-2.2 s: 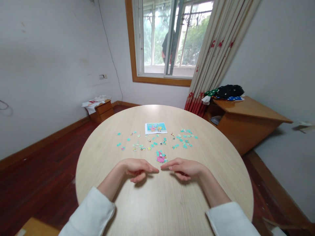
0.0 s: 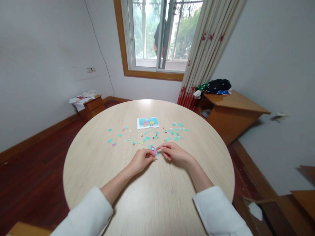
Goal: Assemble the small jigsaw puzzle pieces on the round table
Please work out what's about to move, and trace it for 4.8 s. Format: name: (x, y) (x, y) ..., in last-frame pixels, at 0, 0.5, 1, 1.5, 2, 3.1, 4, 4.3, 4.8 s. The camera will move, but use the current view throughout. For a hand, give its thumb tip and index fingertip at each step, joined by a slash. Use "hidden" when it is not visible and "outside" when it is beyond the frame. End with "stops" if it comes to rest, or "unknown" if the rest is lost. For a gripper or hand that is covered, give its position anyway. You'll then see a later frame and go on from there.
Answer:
left hand: (155, 159)/(155, 159) (155, 158)/(155, 159) (154, 158)/(154, 158) (151, 156)/(153, 157) (148, 158)/(154, 159) (134, 140)/(138, 138) (124, 136)/(125, 136) (123, 136)/(126, 137) (125, 137)/(126, 138)
right hand: (159, 149)/(156, 151) (159, 150)/(156, 152) (158, 152)/(157, 154) (157, 157)/(158, 157) stops

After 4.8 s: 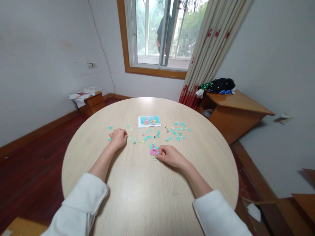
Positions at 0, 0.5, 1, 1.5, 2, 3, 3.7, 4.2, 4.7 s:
pale multicolored puzzle piece: (125, 130) (128, 135) (145, 145) (153, 156) stops
left hand: (126, 135)/(127, 136) (128, 135)/(128, 136) (146, 146)/(144, 146) (153, 159)/(153, 160) (153, 157)/(154, 159) (147, 154)/(153, 157) (144, 159)/(150, 164) (131, 138)/(134, 140) (121, 134)/(123, 131)

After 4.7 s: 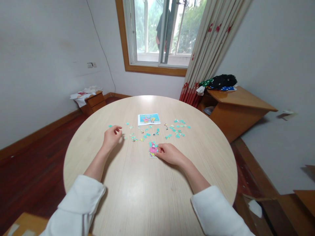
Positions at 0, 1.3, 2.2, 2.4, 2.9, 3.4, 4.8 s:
left hand: (121, 132)/(122, 129) (124, 133)/(127, 133) (125, 133)/(127, 133) (125, 133)/(127, 133) (124, 133)/(127, 133) (125, 133)/(127, 133) (104, 131)/(103, 132)

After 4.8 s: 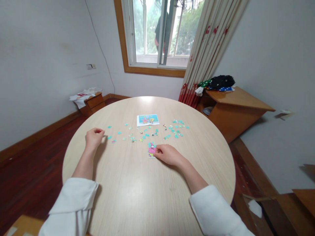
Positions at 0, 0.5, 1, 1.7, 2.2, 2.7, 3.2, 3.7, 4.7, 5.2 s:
left hand: (103, 131)/(102, 133) (111, 134)/(109, 135) (112, 134)/(109, 135) (113, 133)/(110, 134) (113, 134)/(110, 135) (113, 133)/(110, 134) (113, 133)/(111, 134) (114, 132)/(112, 133) (117, 133)/(115, 134) (117, 133)/(115, 134)
right hand: (154, 153)/(158, 157) (154, 153)/(159, 157) (154, 153)/(158, 157) (154, 153)/(158, 157) (153, 153)/(158, 157) (154, 153)/(159, 157) (177, 131)/(176, 134) (181, 136)/(182, 134) stops

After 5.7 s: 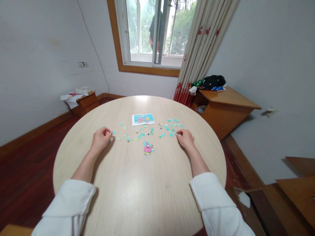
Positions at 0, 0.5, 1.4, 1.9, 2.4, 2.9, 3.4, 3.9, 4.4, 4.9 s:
turquoise puzzle piece: (160, 136) (160, 136) (160, 136) (160, 136) (160, 136) (160, 136) (160, 136) (160, 136) (161, 137) (157, 142)
left hand: (112, 133)/(110, 134) (112, 133)/(111, 134) (112, 133)/(111, 134) (113, 133)/(111, 134) (113, 133)/(111, 134) (113, 132)/(111, 134) (102, 128)/(103, 129) (98, 127)/(99, 128) stops
right hand: (177, 135)/(177, 134) (177, 135)/(176, 134) (177, 135)/(176, 134) (177, 135)/(176, 134) (177, 135)/(176, 134) (176, 135)/(175, 134) (176, 136)/(176, 135) (176, 136)/(175, 134) (165, 140)/(161, 138) (157, 144)/(157, 144)

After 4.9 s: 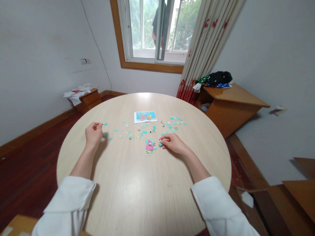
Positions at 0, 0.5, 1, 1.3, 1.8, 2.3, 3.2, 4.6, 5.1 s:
left hand: (101, 124)/(103, 125) (103, 125)/(104, 126) (106, 125)/(107, 126) (107, 125)/(107, 127) (107, 125)/(108, 127) stops

